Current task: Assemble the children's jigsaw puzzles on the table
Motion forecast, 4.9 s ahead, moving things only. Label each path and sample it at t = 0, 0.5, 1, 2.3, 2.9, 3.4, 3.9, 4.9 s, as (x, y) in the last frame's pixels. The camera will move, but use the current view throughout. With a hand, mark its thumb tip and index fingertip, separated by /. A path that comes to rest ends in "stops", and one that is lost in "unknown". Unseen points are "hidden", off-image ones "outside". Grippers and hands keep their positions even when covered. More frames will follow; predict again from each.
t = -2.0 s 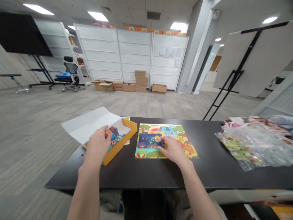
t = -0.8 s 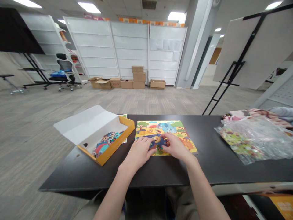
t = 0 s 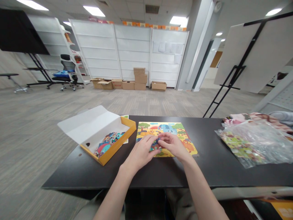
dark blue patterned puzzle pieces: (155, 145) (100, 136) hidden hidden hidden hidden hidden hidden
dark blue puzzle pieces: (138, 141) (148, 144) (147, 144) (151, 148) (156, 147) (149, 134) (146, 137) (146, 140)
left hand: (159, 149)/(160, 140) (108, 135)/(102, 133) (124, 140)/(120, 129) (152, 155)/(154, 141) (156, 145)/(155, 138) (149, 135)/(145, 130) (148, 137)/(144, 131) (145, 141)/(146, 133)
right hand: (157, 141)/(158, 138) (159, 141)/(158, 137) (158, 144)/(158, 140) (157, 148)/(156, 143) (155, 141)/(156, 139) (152, 146)/(153, 139) (154, 158)/(155, 151) (156, 153)/(158, 146)

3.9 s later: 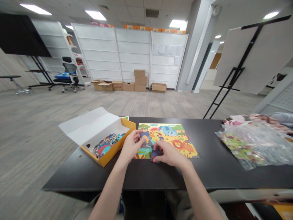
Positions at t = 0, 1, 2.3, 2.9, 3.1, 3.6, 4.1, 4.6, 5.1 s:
yellow puzzle box with white lid: (108, 139) (108, 139) (108, 139) (108, 138) (109, 136) (133, 138) (172, 147) (228, 148) (234, 142)
left hand: (148, 138)/(144, 133) (146, 142)/(146, 135) (102, 134)/(101, 130) (92, 142)/(86, 148) (92, 137)/(88, 141) (109, 129)/(108, 132) (154, 129)/(150, 131) (190, 146)/(186, 132) (186, 149)/(184, 140)
right hand: (154, 160)/(155, 152) (156, 154)/(158, 147) (153, 145)/(152, 145) (153, 146)/(152, 147) (152, 147)/(151, 148) (169, 132)/(166, 135) (204, 165)/(203, 167) (243, 177)/(245, 183) (224, 155)/(225, 162)

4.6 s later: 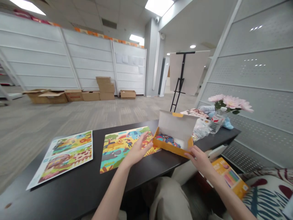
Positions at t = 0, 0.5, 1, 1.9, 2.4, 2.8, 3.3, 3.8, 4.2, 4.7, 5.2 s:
yellow puzzle box with white lid: (174, 136) (180, 131) stops
clear plastic bag: hidden hidden (203, 126) (204, 111) (170, 101) (106, 130) (83, 152) (77, 161) stops
safari animal jigsaw puzzle: (126, 147) (126, 147) (126, 147) (126, 147) (126, 147) (126, 147) (126, 147) (126, 147) (136, 142) stops
teal and green puzzle pieces: (110, 165) (110, 165) (110, 165) (110, 165) (110, 165) (110, 165) (110, 165) (110, 165) (123, 160) (124, 157) (123, 155)
left hand: (151, 143)/(149, 133) (149, 147)/(148, 139) (141, 150)/(142, 144) (128, 157)/(129, 153) (126, 154)/(127, 152) (113, 151)/(103, 138) (66, 161)/(71, 160) (83, 170)/(82, 158) (123, 168)/(124, 156) (122, 165)/(123, 159) (122, 163)/(124, 157)
right hand: (186, 153)/(188, 156) (176, 142)/(178, 147) (208, 130)/(208, 131) (215, 112)/(216, 113) (169, 111)/(173, 112) (117, 133)/(125, 138) (127, 164)/(126, 155) (126, 164)/(125, 152) (134, 162)/(133, 150) (127, 167)/(125, 156) (127, 164)/(125, 155)

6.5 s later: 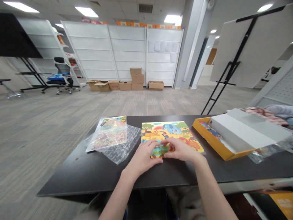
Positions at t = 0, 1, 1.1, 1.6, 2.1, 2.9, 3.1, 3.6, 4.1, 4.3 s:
teal and green puzzle pieces: (159, 151) (158, 151) (158, 151) (160, 152) (160, 147) (156, 142) (166, 138) (172, 144) stops
left hand: (161, 161)/(161, 146) (157, 158)/(158, 145) (156, 158)/(159, 143) (157, 158)/(157, 145) (156, 150)/(158, 144) (150, 148)/(153, 141) (150, 149)/(153, 142) (152, 150)/(154, 145) (135, 147)/(135, 140) (128, 148)/(128, 142)
right hand: (166, 156)/(161, 145) (160, 161)/(155, 146) (159, 160)/(156, 146) (172, 147)/(173, 136) (160, 154)/(159, 147) (160, 144)/(160, 145) (166, 139)/(164, 138) (177, 147)/(169, 139) (170, 151)/(170, 141) (170, 153)/(170, 143)

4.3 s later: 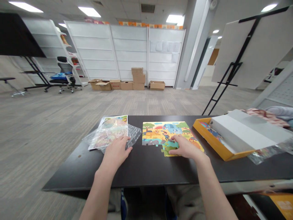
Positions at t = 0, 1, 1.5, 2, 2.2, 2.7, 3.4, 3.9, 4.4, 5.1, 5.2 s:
clear plastic bag: (114, 136) (120, 137) (119, 138) (120, 136) (123, 136) (122, 135) (118, 140) stops
teal and green puzzle pieces: (172, 145) (146, 146) (130, 143) (120, 140) stops
left hand: (129, 147)/(129, 140) (135, 138)/(137, 139) (136, 138)/(138, 139) (127, 139)/(129, 140) (129, 150)/(136, 138) (134, 147)/(137, 139) (145, 143)/(150, 140) (146, 147)/(150, 141) (146, 146)/(151, 143) (146, 137)/(148, 135) (146, 137)/(149, 135)
right hand: (170, 152)/(170, 142) (151, 142)/(154, 143) (137, 140)/(137, 133) (155, 146)/(157, 140) (156, 145)/(157, 139) (157, 141)/(157, 138) (154, 142)/(154, 138) (155, 148)/(154, 135) (154, 144)/(154, 134) (155, 148)/(154, 138) (155, 148)/(154, 138)

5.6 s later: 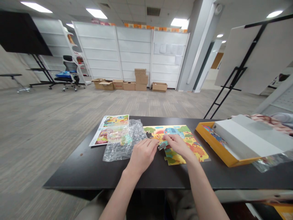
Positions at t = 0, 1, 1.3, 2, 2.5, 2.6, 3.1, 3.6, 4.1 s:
teal and green puzzle pieces: (126, 141) (126, 141) (126, 141) (126, 141) (126, 141) (126, 141) (122, 136) hidden hidden
yellow, teal and gray puzzle pieces: (162, 144) (160, 142) (160, 142) (159, 142) (159, 143) (158, 143) (155, 143) (148, 142) hidden
left hand: (156, 145)/(159, 143) (151, 150)/(151, 145) (153, 150)/(147, 143) (155, 150)/(156, 138) (153, 151)/(157, 139) (145, 154)/(149, 141) (123, 150)/(127, 148) (145, 137)/(145, 135) (141, 138)/(144, 134)
right hand: (162, 137)/(161, 143) (166, 140)/(164, 136) (166, 140)/(163, 137) (163, 137)/(162, 133) (161, 139)/(160, 135) (161, 138)/(161, 134) (158, 137)/(162, 139) (150, 144)/(148, 139) (154, 152)/(148, 145)

